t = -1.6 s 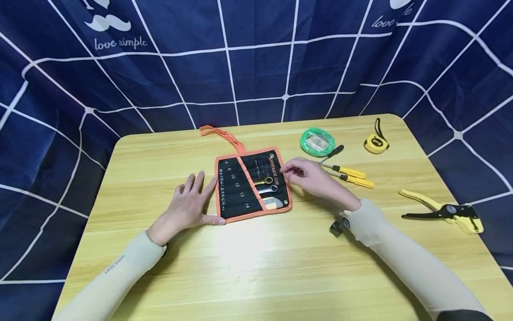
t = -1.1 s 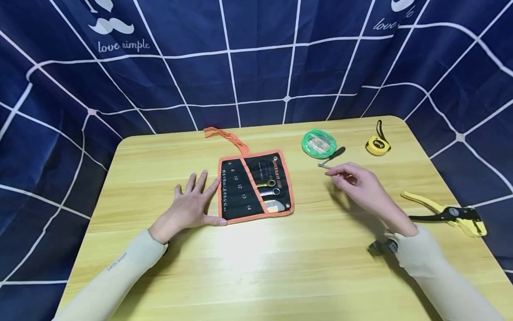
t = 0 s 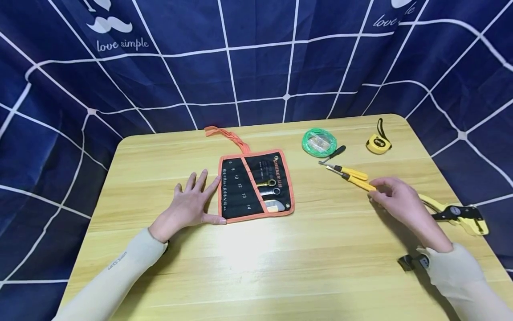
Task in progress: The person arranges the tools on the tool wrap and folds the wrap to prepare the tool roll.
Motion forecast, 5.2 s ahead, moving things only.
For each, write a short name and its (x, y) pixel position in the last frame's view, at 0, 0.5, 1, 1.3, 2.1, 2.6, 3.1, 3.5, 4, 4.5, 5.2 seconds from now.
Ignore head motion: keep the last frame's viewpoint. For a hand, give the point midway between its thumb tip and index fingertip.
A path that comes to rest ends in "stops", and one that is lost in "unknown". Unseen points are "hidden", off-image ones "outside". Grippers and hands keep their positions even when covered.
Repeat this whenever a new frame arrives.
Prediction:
yellow-handled screwdriver: (354, 180) (352, 180) (342, 183) (332, 182) (307, 174) (295, 171) (284, 169) (279, 168) (272, 168) (264, 171) (262, 172)
right hand: (378, 188) (375, 190) (371, 185) (360, 181) (334, 173) (320, 166) (311, 161) (304, 161) (297, 162) (287, 165) (284, 167)

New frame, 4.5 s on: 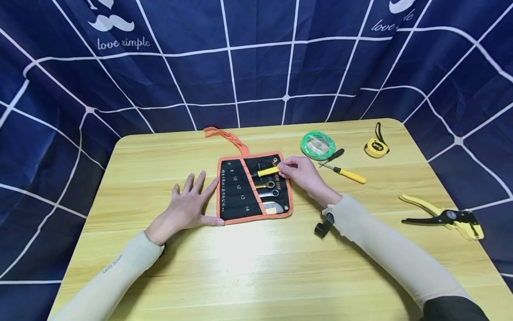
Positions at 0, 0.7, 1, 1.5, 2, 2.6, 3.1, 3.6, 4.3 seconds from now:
right hand: (286, 167) (283, 169) (283, 168) (282, 173) (277, 173) (274, 171) (273, 171) (277, 170) (299, 166)

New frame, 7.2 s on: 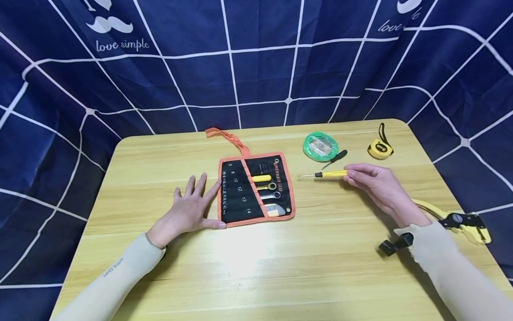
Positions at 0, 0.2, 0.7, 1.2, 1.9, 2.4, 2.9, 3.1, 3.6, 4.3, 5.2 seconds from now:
yellow-handled screwdriver: (325, 175) (320, 173) (308, 165) (296, 164) (277, 165) (269, 167) (261, 168) (260, 168) (256, 169) stops
right hand: (356, 172) (351, 170) (338, 162) (324, 160) (303, 158) (296, 161) (287, 162) (284, 162) (278, 163) (272, 164) (271, 168)

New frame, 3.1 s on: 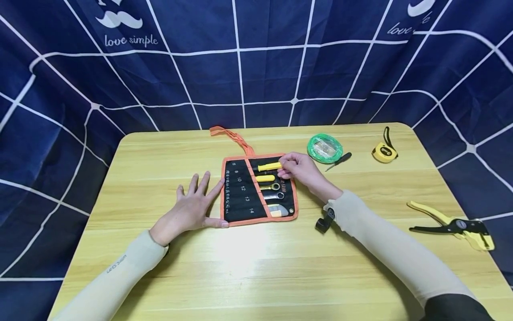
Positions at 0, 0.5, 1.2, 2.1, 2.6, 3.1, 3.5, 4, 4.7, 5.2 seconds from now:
right hand: (288, 163) (282, 164) (276, 165) (275, 168) (272, 169) (272, 166) (276, 163) (291, 159) (332, 153) (352, 154)

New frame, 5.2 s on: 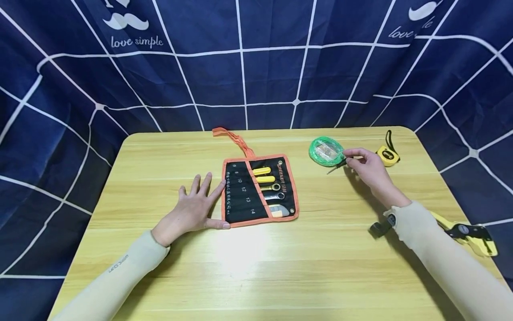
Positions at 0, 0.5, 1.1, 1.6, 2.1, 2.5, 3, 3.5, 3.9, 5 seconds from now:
small black screwdriver: (340, 165) (346, 163) (352, 168) (344, 170) (339, 167) (333, 163) (324, 160) (313, 158) (306, 157) (273, 160)
right hand: (354, 157) (358, 162) (364, 169) (359, 168) (357, 167) (352, 164) (342, 160) (332, 157) (324, 156) (293, 156)

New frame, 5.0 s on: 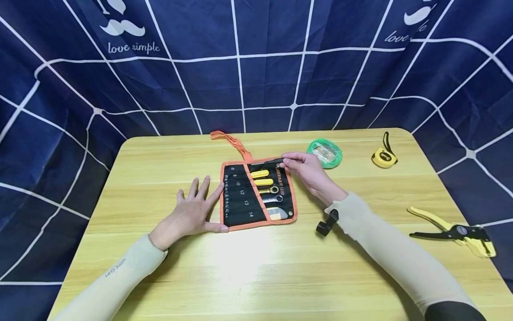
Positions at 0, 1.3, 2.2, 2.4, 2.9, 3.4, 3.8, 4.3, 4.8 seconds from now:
small black screwdriver: (271, 163) (257, 167) stops
right hand: (291, 159) (272, 165) (262, 166) (262, 166) (272, 164) (295, 192) (299, 211) (299, 215) (301, 206)

